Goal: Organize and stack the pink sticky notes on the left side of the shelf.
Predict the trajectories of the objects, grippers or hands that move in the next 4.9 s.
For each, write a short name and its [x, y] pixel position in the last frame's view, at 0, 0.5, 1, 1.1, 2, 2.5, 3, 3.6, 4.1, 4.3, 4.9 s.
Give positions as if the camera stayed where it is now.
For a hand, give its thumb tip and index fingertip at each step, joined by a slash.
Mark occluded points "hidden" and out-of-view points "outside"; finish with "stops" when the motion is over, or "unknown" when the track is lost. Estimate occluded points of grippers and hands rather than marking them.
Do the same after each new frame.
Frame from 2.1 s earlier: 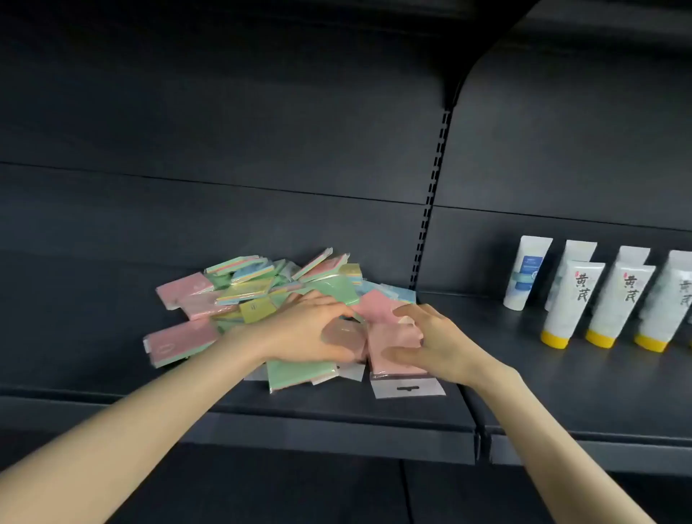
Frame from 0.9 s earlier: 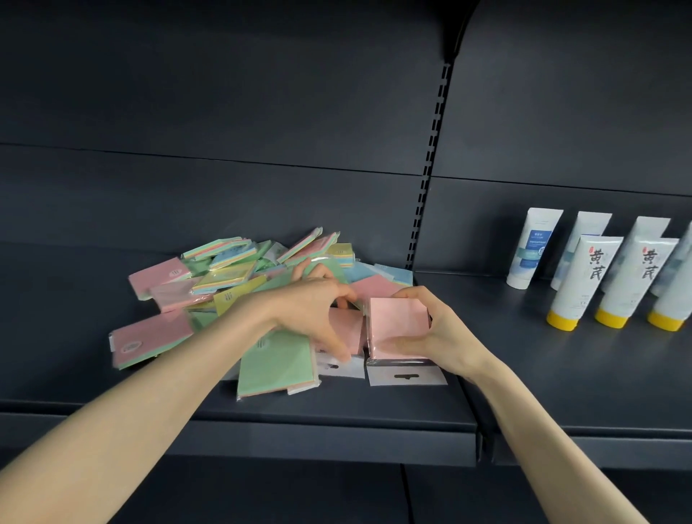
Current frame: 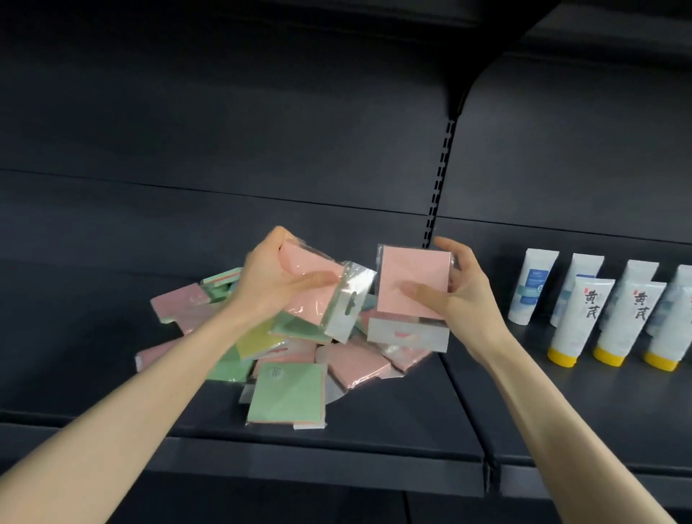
pale pink sticky note pack with hang tab: [317, 285] outside outside outside outside outside outside outside hidden hidden hidden
pale pink sticky note pack with hang tab: [413, 288] [97, 272] outside outside outside outside outside outside hidden hidden hidden
left hand: [339, 275]/[303, 251] outside outside outside outside outside outside outside [50, 259]/[89, 225] [144, 265]/[174, 239] [266, 297]/[278, 274]
right hand: [402, 286]/[430, 239] [114, 243]/[124, 245] outside outside outside outside outside outside/[13, 232] [129, 285]/[167, 255] [211, 283]/[241, 256] [327, 310]/[339, 288]

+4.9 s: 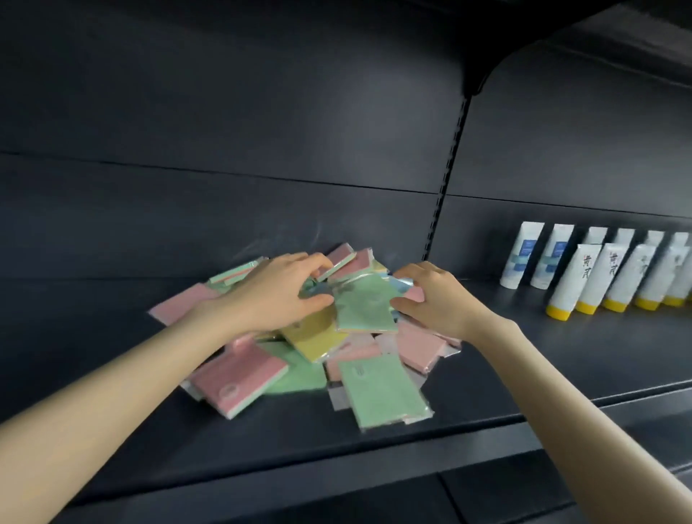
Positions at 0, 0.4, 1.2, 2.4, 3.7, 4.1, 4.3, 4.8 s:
pale pink sticky note pack with hang tab: [417, 346] [417, 346] [424, 343] [420, 340] [436, 318] [445, 316] [433, 308] [241, 346]
pair of pale pink sticky note packs: hidden hidden [478, 340] [491, 330] [485, 340] [521, 326] [513, 316] [329, 321]
left hand: [334, 292]/[335, 265] [375, 344]/[355, 317] [444, 355]/[410, 333] [445, 365]/[404, 317] [442, 318]/[415, 306] [448, 309]/[435, 299] [437, 295]/[422, 285] [270, 351]/[209, 305]
right hand: [391, 298]/[391, 274] [417, 331]/[408, 305] [460, 350]/[459, 322] [467, 327]/[481, 310] [476, 337]/[492, 302] [521, 328]/[526, 299] [511, 320]/[511, 290] [344, 285]/[330, 270]

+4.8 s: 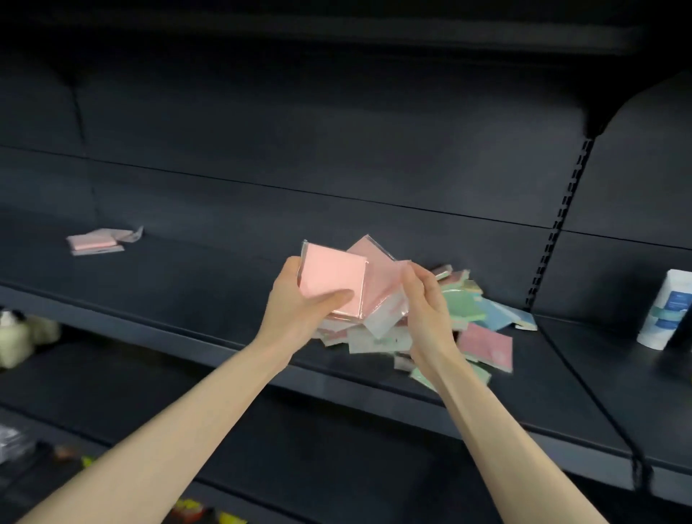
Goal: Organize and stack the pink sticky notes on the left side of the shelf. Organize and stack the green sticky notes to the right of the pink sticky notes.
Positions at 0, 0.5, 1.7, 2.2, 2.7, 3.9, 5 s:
pale pink sticky note pack with hang tab: [333, 283] [84, 253] [54, 233] [48, 248] stops
pair of pale pink sticky note packs: [381, 279] [151, 251] [91, 213] [66, 223] [75, 236] stops
left hand: [347, 291]/[324, 260] [98, 254]/[94, 228] [54, 229]/[64, 222] [37, 237]/[54, 233] [48, 217]/[65, 208] [204, 229]/[227, 200] [411, 290]/[414, 273]
right hand: [403, 268]/[399, 260] [176, 231]/[179, 222] [105, 197]/[114, 195] [78, 204]/[87, 207] [80, 216]/[104, 205] [257, 247]/[281, 226] [453, 296]/[461, 283]

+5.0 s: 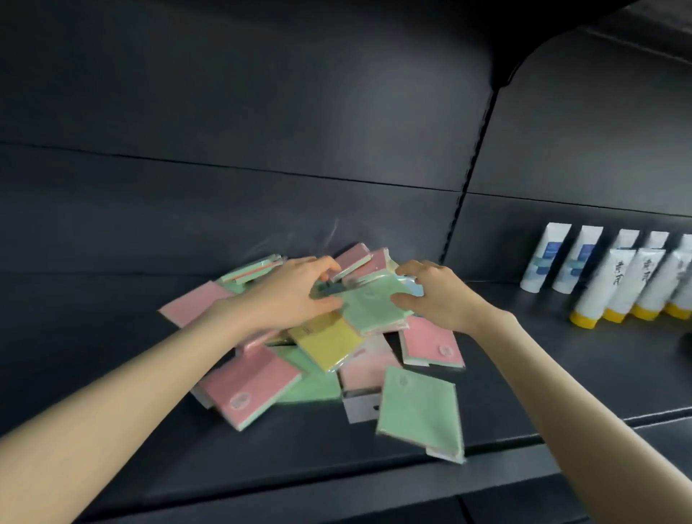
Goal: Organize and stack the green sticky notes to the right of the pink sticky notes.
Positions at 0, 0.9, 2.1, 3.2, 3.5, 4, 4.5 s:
pink sticky note pad: [249, 385] [271, 376] [318, 381] [182, 363] outside outside [7, 271]
green sticky note pad: [421, 411] [426, 424] [421, 381] [337, 351] [133, 330] outside [85, 272]
left hand: [345, 299]/[341, 271] [305, 378]/[270, 342] [345, 395]/[296, 338] [210, 349]/[155, 308] outside outside [4, 258]/[13, 248]
right hand: [392, 293]/[395, 272] [398, 388]/[400, 354] [389, 379]/[399, 331] [318, 318]/[333, 286] [154, 290]/[172, 259] [43, 272]/[69, 253] [111, 256]/[131, 247]

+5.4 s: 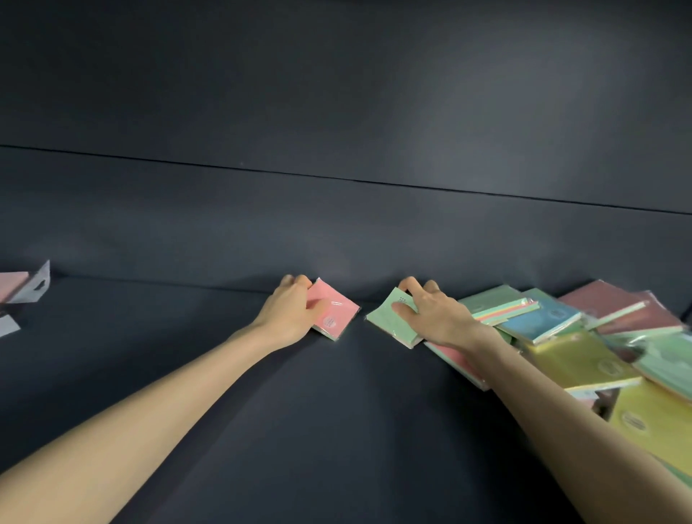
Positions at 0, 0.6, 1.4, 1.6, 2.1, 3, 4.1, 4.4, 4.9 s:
pink sticky note pad: [460, 362] [460, 362] [460, 362] [481, 355] [471, 353] [476, 348] [307, 342] [301, 350] [291, 355]
green sticky note pad: [496, 304] [496, 304] [496, 304] [496, 304] [480, 308] [529, 301] [404, 338] [399, 358] [398, 366]
left hand: [321, 299]/[309, 295] [330, 289]/[321, 274] [516, 350]/[491, 314] [500, 355]/[462, 319] [503, 359]/[456, 344] [499, 356]/[462, 318] [313, 320]/[315, 303] [302, 328]/[307, 314] [349, 319]/[353, 299]
right hand: [398, 300]/[403, 291] [410, 294]/[415, 278] [587, 344]/[573, 308] [563, 334]/[549, 307] [485, 299]/[485, 283] [532, 317]/[535, 276] [406, 318]/[405, 311] [399, 339]/[398, 330] [433, 324]/[434, 302]

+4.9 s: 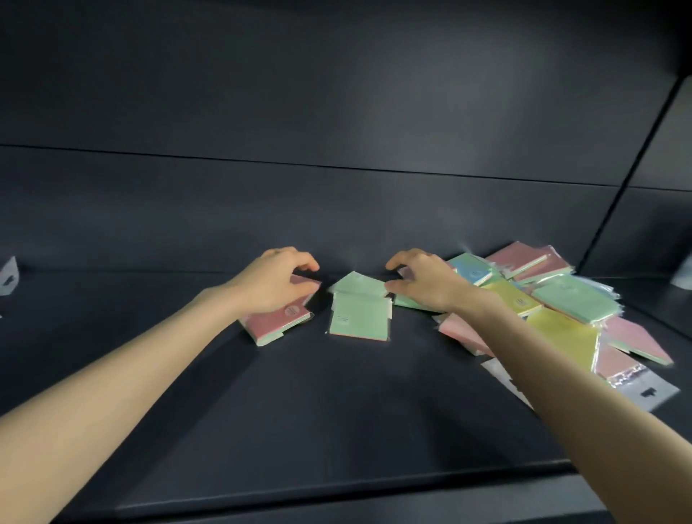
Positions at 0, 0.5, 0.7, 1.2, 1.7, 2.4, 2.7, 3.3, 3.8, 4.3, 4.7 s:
green sticky note pack with hang tab: [413, 301] [413, 301] [413, 301] [416, 303] [422, 302] [426, 290] [436, 269] [331, 259] [270, 318] [175, 340] [142, 341]
pink sticky note pad: [433, 269] [433, 269] [433, 269] [435, 271] [455, 274] [487, 266] [499, 254] [428, 256] [367, 334] [263, 343] [266, 358]
left hand: [316, 281]/[318, 266] [427, 269]/[420, 252] [437, 277]/[418, 261] [428, 298]/[406, 268] [438, 302]/[414, 261] [448, 298]/[427, 252] [446, 263]/[436, 252] [337, 231]/[323, 225] [258, 274]/[263, 262] [158, 303]/[161, 315] [124, 297]/[139, 298]
right hand: [386, 281]/[386, 264] [476, 259]/[472, 243] [472, 259]/[469, 244] [433, 272]/[433, 261] [454, 282]/[443, 254] [478, 283]/[469, 253] [485, 269]/[481, 231] [410, 243]/[408, 229] [366, 315]/[361, 299] [268, 322]/[262, 302] [168, 313]/[165, 284]

